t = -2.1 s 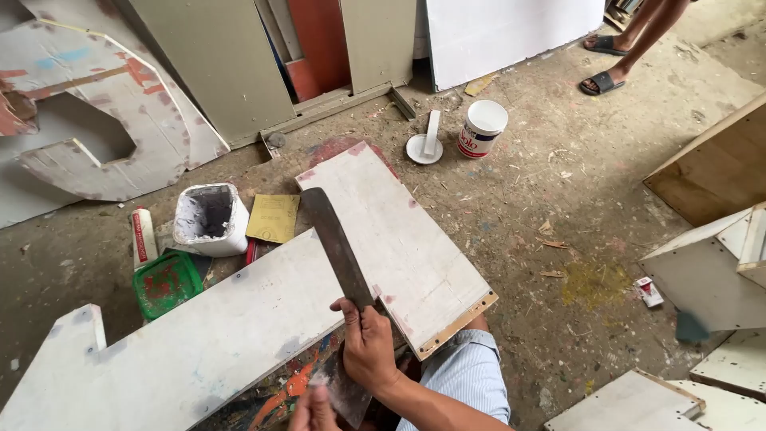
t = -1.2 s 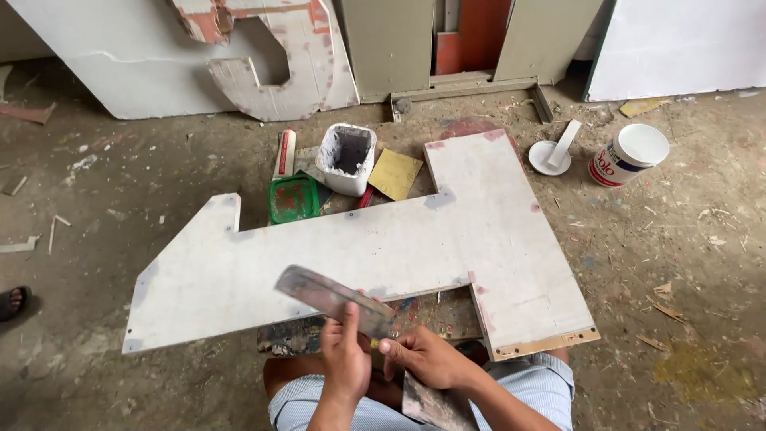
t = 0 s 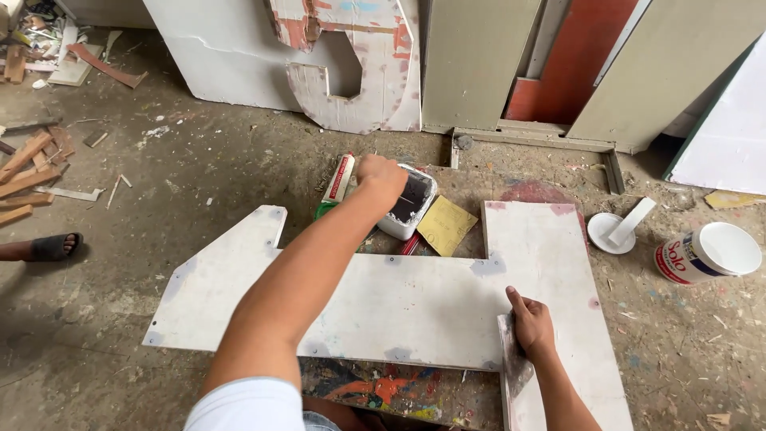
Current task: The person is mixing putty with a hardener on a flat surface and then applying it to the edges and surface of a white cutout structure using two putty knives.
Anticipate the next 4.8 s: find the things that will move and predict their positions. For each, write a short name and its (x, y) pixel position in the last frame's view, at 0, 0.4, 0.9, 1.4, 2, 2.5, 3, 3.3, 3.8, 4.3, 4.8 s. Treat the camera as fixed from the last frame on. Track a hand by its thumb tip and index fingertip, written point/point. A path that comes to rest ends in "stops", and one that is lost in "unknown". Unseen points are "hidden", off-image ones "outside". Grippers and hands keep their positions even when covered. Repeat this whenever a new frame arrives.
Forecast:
left hand: (381, 185)/(384, 189) (396, 176)/(395, 190) (394, 177)/(396, 193) (405, 184)/(398, 188) (397, 191)/(404, 193) (395, 196)/(401, 198) (393, 201)/(405, 196) (396, 200)/(406, 203) (403, 190)/(407, 195) (403, 191)/(401, 199) (402, 187)/(405, 193)

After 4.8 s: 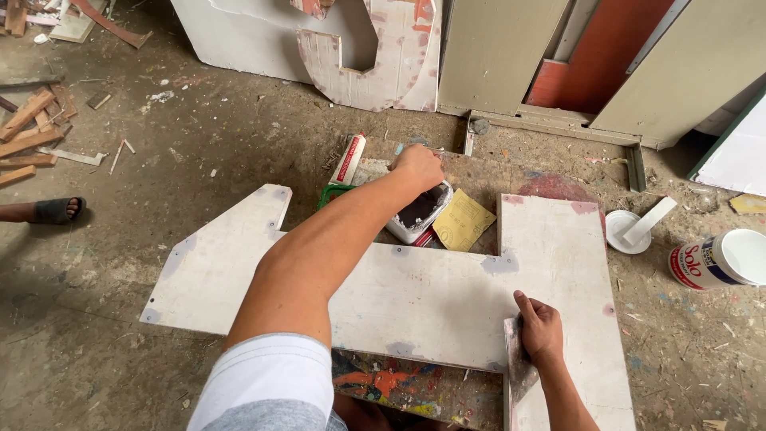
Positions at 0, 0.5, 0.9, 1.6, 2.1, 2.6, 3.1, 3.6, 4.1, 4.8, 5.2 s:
long narrow metal putty knife: hidden hidden hidden (407, 194) (372, 223) (341, 387) (399, 397) (422, 430) (427, 423) (396, 383) outside
wide stained metal scraper blade: (519, 359) (519, 358) (518, 358) (517, 359) (510, 354) (505, 357) outside outside outside outside (516, 411)
left hand: (414, 172)/(417, 179) (415, 183)/(422, 187) (418, 181)/(434, 181) (397, 188)/(403, 177) (350, 241)/(345, 239) (344, 413)/(345, 398) (391, 423)/(402, 393) (367, 411)/(407, 420) (375, 414)/(413, 412) (365, 408)/(389, 376) outside
right hand: (518, 293)/(540, 321) (517, 292)/(539, 321) (516, 292)/(537, 321) (517, 292)/(536, 322) (515, 285)/(510, 310) (548, 319)/(512, 324) (504, 414)/(487, 404) outside outside/(497, 416) outside/(534, 410) (548, 424)/(531, 394)

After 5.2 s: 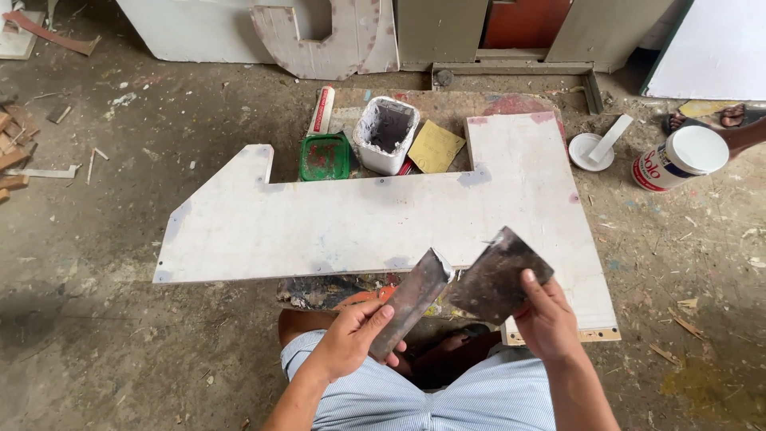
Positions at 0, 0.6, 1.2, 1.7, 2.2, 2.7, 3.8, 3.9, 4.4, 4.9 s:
long narrow metal putty knife: (410, 304) (391, 249) (373, 184) (364, 214) (367, 253) (362, 258) (421, 258) (430, 265) (439, 275) (443, 278)
wide stained metal scraper blade: (500, 278) (457, 285) (411, 148) (412, 124) (388, 120) (392, 119) (475, 253) (481, 255) (496, 265) (498, 269)
left hand: (391, 310)/(410, 307) (379, 257)/(394, 270) (364, 192)/(376, 205) (359, 217)/(371, 230) (359, 258)/(372, 270) (355, 266)/(369, 272) (410, 275)/(416, 270) (419, 281)/(437, 282) (428, 295)/(438, 296) (432, 299)/(442, 307)
right hand: (526, 277)/(511, 263) (462, 275)/(445, 256) (427, 153)/(405, 143) (414, 123)/(415, 113) (400, 122)/(402, 106) (405, 115)/(403, 96) (490, 234)/(494, 229) (495, 238)/(499, 234) (512, 249)/(518, 250) (517, 254)/(524, 251)

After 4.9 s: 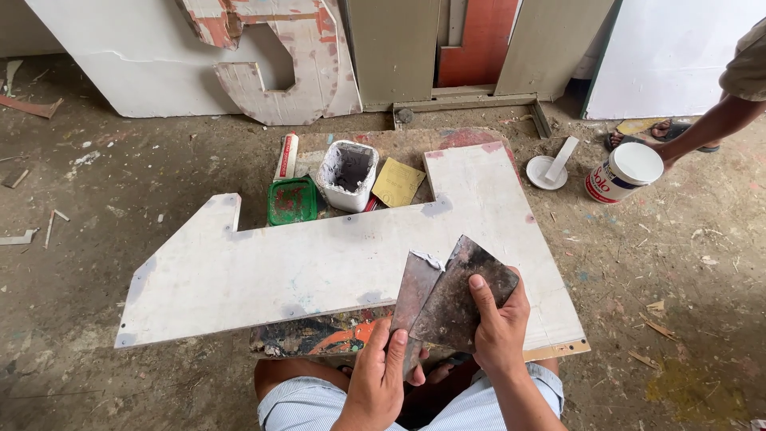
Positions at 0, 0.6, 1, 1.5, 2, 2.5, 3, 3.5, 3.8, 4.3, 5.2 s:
long narrow metal putty knife: (412, 309) (416, 312) (421, 324) (412, 335) (379, 343) (387, 353) (388, 356) (384, 368) (384, 373) (387, 379) (395, 315)
wide stained metal scraper blade: (463, 295) (466, 297) (471, 295) (521, 270) (443, 291) (441, 295) (437, 299) (432, 302) (432, 304) (441, 308) (440, 304)
left hand: (402, 332)/(414, 339) (407, 337)/(416, 343) (409, 347)/(411, 353) (392, 343)/(404, 353) (390, 358)/(382, 386) (398, 359)/(389, 394) (394, 351)/(390, 393) (390, 349)/(390, 392) (388, 351)/(392, 391) (395, 338)/(392, 383) (387, 330)/(397, 340)
right hand: (478, 279)/(485, 274) (480, 279)/(487, 278) (485, 276)/(491, 277) (539, 258)/(532, 244) (460, 280)/(459, 266) (454, 284)/(454, 264) (449, 289)/(449, 271) (444, 294)/(442, 276) (442, 296)/(441, 279) (455, 300)/(454, 283) (453, 303)/(454, 283)

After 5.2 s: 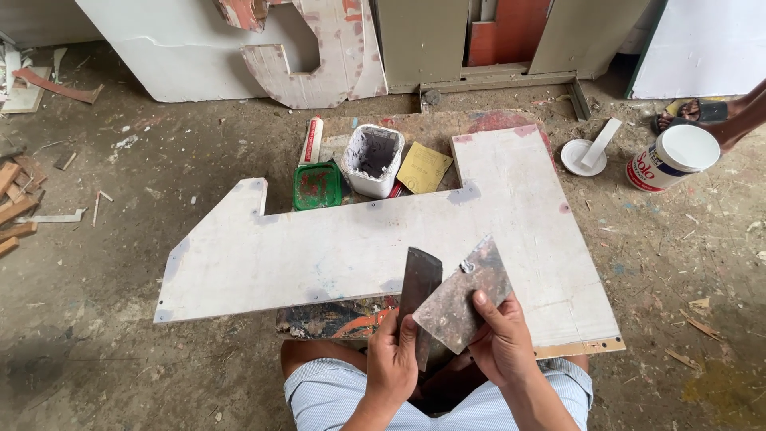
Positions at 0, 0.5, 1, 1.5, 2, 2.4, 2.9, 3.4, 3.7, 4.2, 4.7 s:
long narrow metal putty knife: (418, 305) (411, 307) (404, 311) (401, 315) (405, 316) (405, 316) (399, 314) (382, 324) (400, 341) (404, 309) (398, 314)
wide stained metal scraper blade: (464, 296) (498, 294) (494, 342) (489, 347) (484, 343) (480, 340) (487, 299) (507, 274) (484, 266) (508, 276) (519, 263)
left hand: (410, 320)/(419, 330) (399, 328)/(391, 333) (392, 328)/(382, 321) (387, 329)/(374, 321) (391, 331)/(370, 328) (392, 330)/(365, 333) (386, 333)/(364, 334) (375, 337)/(384, 365) (416, 366)/(399, 387) (399, 326)/(400, 324) (397, 328)/(397, 351)
right hand: (479, 295)/(480, 274) (507, 274)/(492, 265) (486, 306)/(471, 299) (482, 313)/(469, 303) (478, 310)/(467, 296) (476, 305)/(462, 292) (493, 281)/(483, 275) (518, 258)/(508, 248) (503, 253)/(508, 236) (522, 277)/(532, 255) (536, 273)/(544, 253)

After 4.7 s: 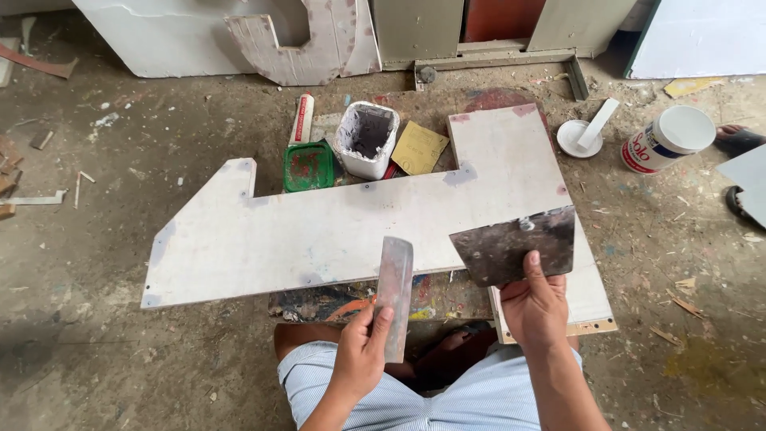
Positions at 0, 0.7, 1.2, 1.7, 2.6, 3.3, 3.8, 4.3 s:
long narrow metal putty knife: (393, 298) (443, 289) (439, 287) (431, 284) (442, 302) (432, 289) (397, 258) (381, 215)
wide stained metal scraper blade: (516, 247) (509, 260) (482, 274) (472, 296) (503, 301) (514, 260) (481, 318) (509, 270)
left hand: (392, 313)/(391, 336) (449, 303)/(442, 297) (446, 303)/(438, 302) (436, 297)/(432, 300) (444, 306)/(439, 312) (437, 296)/(436, 302) (396, 261)/(400, 266) (368, 208)/(370, 228)
right hand: (533, 257)/(541, 237) (517, 275)/(523, 258) (468, 293)/(471, 311) (460, 306)/(463, 314) (526, 246)/(504, 271) (537, 266)/(540, 288) (487, 305)/(493, 301) (514, 258)/(517, 243)

